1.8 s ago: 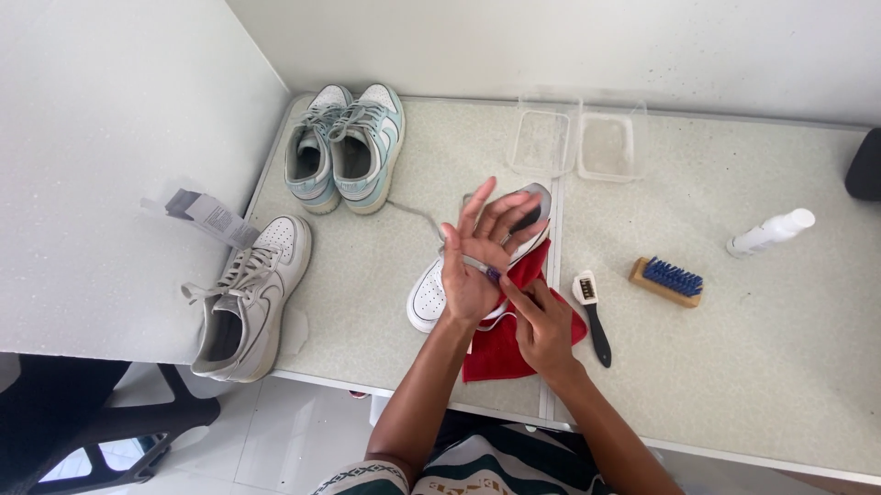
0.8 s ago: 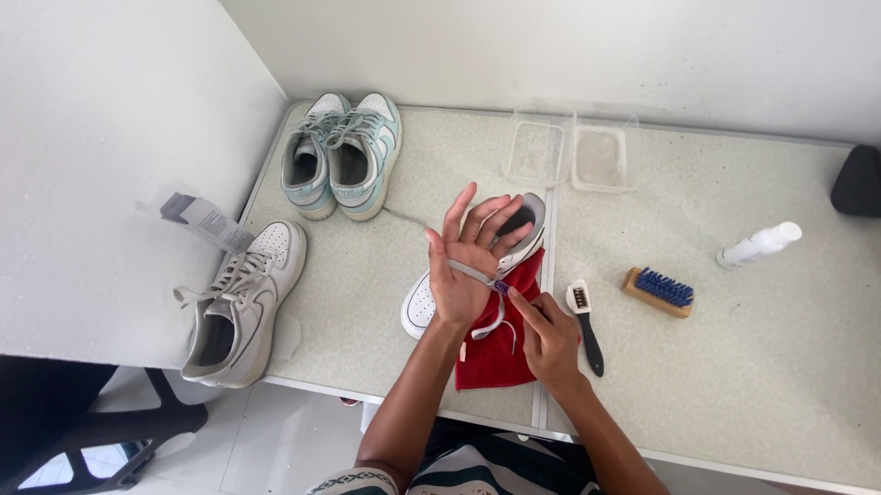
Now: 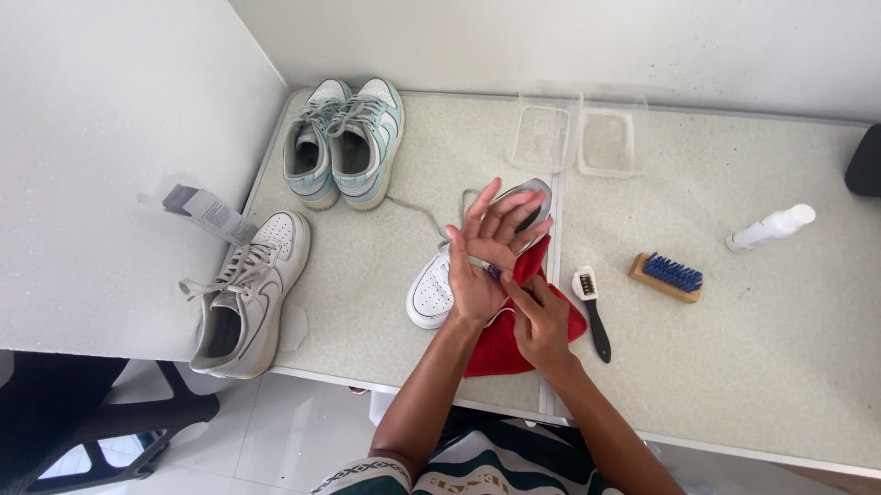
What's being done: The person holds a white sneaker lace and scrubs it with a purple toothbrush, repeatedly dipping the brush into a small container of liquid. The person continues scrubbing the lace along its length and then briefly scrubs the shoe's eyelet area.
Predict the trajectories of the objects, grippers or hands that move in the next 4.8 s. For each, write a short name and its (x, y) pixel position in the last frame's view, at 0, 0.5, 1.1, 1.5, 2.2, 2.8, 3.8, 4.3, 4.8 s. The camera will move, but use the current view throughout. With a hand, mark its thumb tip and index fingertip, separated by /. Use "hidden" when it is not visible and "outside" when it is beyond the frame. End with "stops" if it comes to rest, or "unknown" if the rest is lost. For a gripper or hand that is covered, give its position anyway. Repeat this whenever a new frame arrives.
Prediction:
purple toothbrush: (502, 278) (519, 277) (510, 290) (514, 285) (513, 280) (517, 282) (524, 282) (561, 254) (523, 314)
white shoelace: (478, 263) (481, 257) (478, 259) (492, 261) (490, 261) (487, 258) (480, 253) (498, 254) (483, 257)
left hand: (441, 230)/(494, 180) (436, 216)/(494, 172) (434, 217)/(494, 172) (457, 223)/(517, 182) (455, 224)/(513, 184) (445, 219)/(504, 179) (432, 211)/(472, 183) (446, 210)/(474, 189) (443, 203)/(481, 180)
right hand: (519, 294)/(497, 278) (537, 297)/(517, 274) (531, 311)/(509, 292) (537, 305)/(513, 284) (534, 300)/(510, 279) (536, 301)/(513, 282) (501, 286)/(532, 235) (529, 270)/(540, 214) (517, 294)/(519, 263)

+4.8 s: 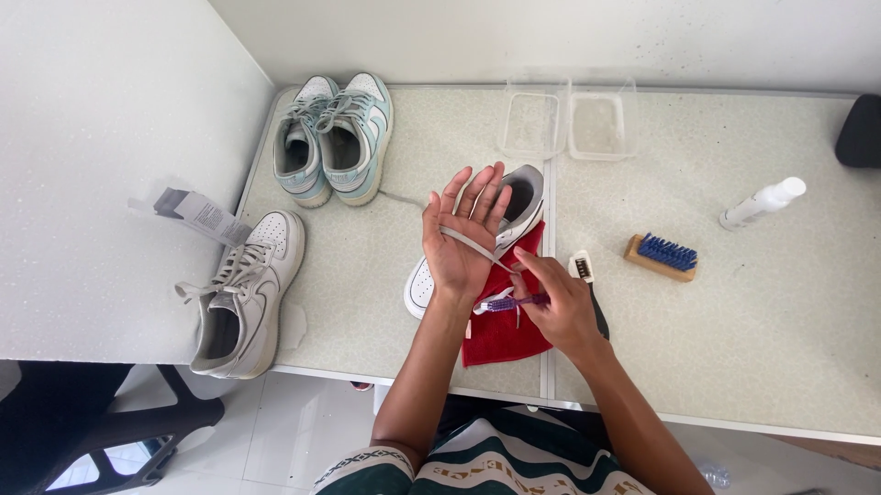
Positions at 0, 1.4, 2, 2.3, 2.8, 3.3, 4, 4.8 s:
purple toothbrush: (520, 301) (495, 263) (609, 133) (588, 121) (606, 117) (604, 150) (540, 245) (551, 263)
white shoelace: (476, 246) (472, 262) (464, 272) (446, 273) (454, 266) (456, 268) (470, 246) (477, 257)
left hand: (431, 194)/(468, 168) (443, 219)/(484, 196) (433, 224)/(472, 207) (396, 227)/(446, 209) (408, 219)/(458, 203) (405, 221)/(461, 203) (415, 200)/(473, 177) (427, 203)/(466, 179)
right hand: (513, 281)/(512, 250) (510, 286)/(494, 264) (608, 142)/(606, 128) (593, 136)/(592, 135) (607, 128)/(606, 121) (604, 158)/(602, 145) (501, 257)/(539, 219) (513, 281)/(539, 238)

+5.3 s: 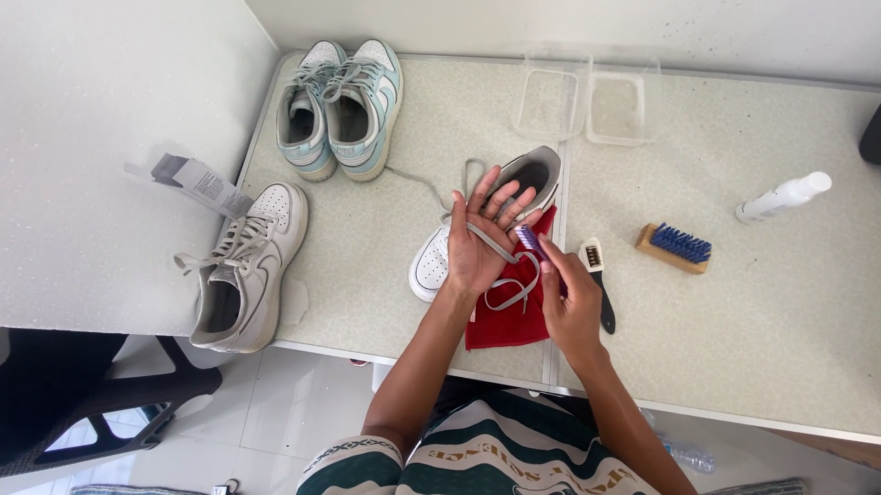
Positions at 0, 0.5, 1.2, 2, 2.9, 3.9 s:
purple toothbrush: (541, 253) (498, 257) (488, 249) (567, 195) (520, 248) (488, 249)
white shoelace: (493, 245) (475, 239) (468, 235) (482, 249) (475, 240) (464, 237)
left hand: (454, 193)/(497, 169) (447, 198)/(489, 170) (443, 199)/(492, 168) (440, 202)/(484, 168) (433, 196)/(474, 163) (425, 199)/(472, 169)
right hand: (544, 266)/(536, 238) (512, 280)/(500, 258) (504, 272)/(490, 253) (545, 191)/(591, 168) (525, 263)/(519, 237) (509, 267)/(487, 254)

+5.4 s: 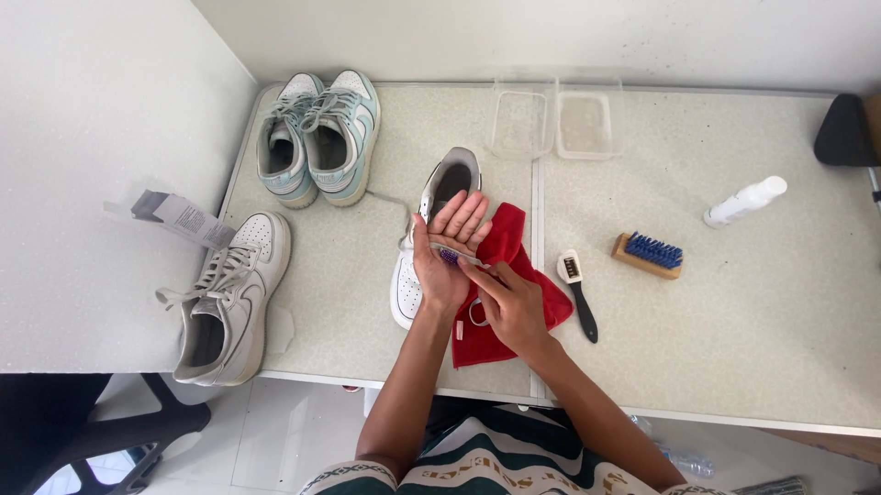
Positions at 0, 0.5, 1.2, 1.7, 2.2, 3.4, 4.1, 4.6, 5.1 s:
purple toothbrush: (458, 263) (480, 259) (470, 261) (479, 267) (466, 266) (598, 134) (599, 150) (603, 174) (512, 260)
left hand: (412, 216)/(461, 192) (406, 212)/(453, 187) (413, 216)/(458, 195) (409, 218)/(452, 199) (419, 218)/(464, 200) (403, 217)/(440, 198) (407, 217)/(445, 199) (409, 209)/(452, 183) (428, 214)/(470, 188)
right hand: (479, 280)/(460, 267) (502, 280)/(481, 266) (491, 277)/(471, 265) (501, 288)/(483, 277) (487, 287)/(468, 275) (602, 141)/(599, 138) (599, 162)/(598, 148) (606, 189)/(607, 166) (521, 268)/(509, 253)

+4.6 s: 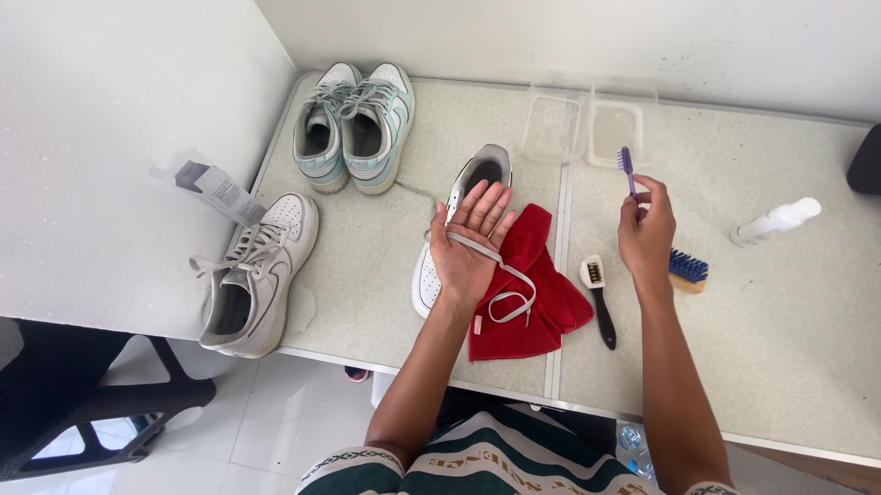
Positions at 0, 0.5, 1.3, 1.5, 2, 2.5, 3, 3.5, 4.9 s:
purple toothbrush: (632, 186) (536, 262) (520, 280) (507, 273) (512, 279) (524, 287) (508, 287) (508, 276) (507, 277)
white shoelace: (478, 246) (490, 255) (478, 258) (480, 256) (477, 257) (480, 261) (487, 266) (473, 254) (476, 255)
left hand: (438, 203)/(483, 181) (457, 209)/(500, 188) (441, 216)/(487, 198) (453, 218)/(498, 203) (445, 216)/(485, 202) (444, 217)/(487, 204) (449, 222)/(498, 210) (436, 213)/(492, 200) (441, 212)/(495, 202)
right hand: (634, 201)/(637, 178) (544, 271)/(534, 255) (528, 295)/(518, 283) (516, 286)/(506, 275) (520, 294)/(510, 284) (531, 301)/(519, 291) (518, 301)/(508, 291) (517, 289)/(507, 279) (514, 291)/(506, 280)

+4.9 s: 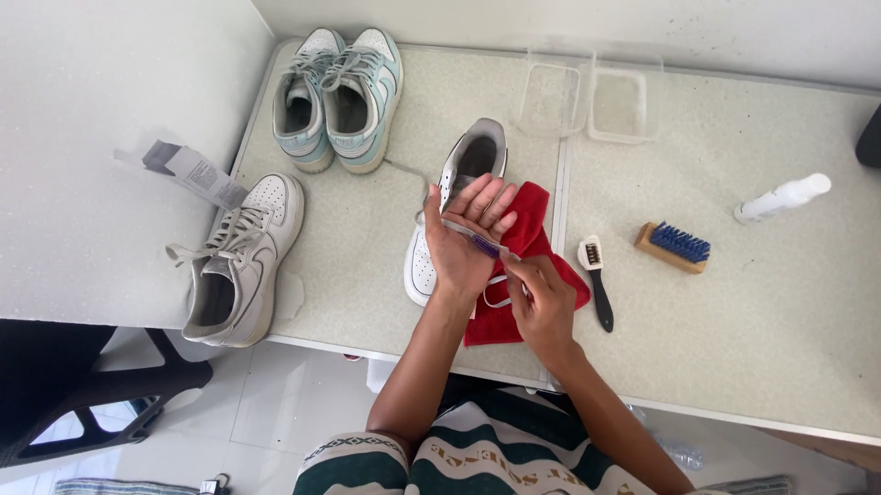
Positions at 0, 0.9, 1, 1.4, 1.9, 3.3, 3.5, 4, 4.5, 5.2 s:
purple toothbrush: (500, 254) (505, 266) (506, 261) (542, 226) (563, 211) (609, 248) (613, 244) (592, 263) (569, 292) (566, 294)
white shoelace: (468, 232) (468, 230) (471, 228) (485, 218) (489, 213) (519, 238) (514, 237) (512, 239) (506, 251) (499, 257)
left hand: (430, 187)/(488, 176) (427, 180)/(469, 160) (429, 178)/(469, 161) (447, 182)/(483, 170) (474, 223)/(487, 193) (512, 229)/(547, 192) (521, 238)/(539, 197) (481, 216)/(515, 233) (489, 243)/(514, 192) (471, 214)/(503, 181)
right hand: (507, 269)/(498, 257) (502, 255)/(503, 232) (501, 252)/(501, 231) (516, 232)/(511, 229) (530, 215)/(521, 214) (577, 246)/(567, 242) (583, 238)/(577, 236) (560, 252)/(556, 248) (537, 283)/(530, 279) (530, 288)/(522, 280)

